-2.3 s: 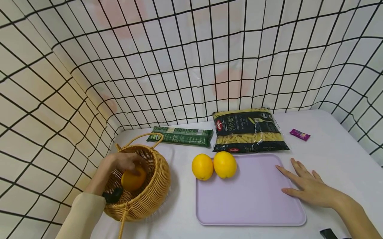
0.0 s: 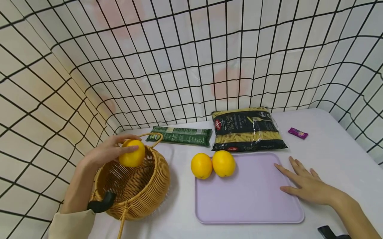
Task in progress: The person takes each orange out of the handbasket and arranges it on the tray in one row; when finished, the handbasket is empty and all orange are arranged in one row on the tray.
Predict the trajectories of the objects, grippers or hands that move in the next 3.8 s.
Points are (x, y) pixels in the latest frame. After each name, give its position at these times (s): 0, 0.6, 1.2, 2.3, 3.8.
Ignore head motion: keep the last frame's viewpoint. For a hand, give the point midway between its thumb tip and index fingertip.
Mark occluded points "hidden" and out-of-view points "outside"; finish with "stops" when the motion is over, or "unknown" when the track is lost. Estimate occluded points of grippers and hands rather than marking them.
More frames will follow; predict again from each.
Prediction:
orange: (132, 153) (178, 146) (242, 167) (263, 168) (258, 162)
left hand: (143, 142) (187, 137) (253, 159) (272, 163) (265, 158)

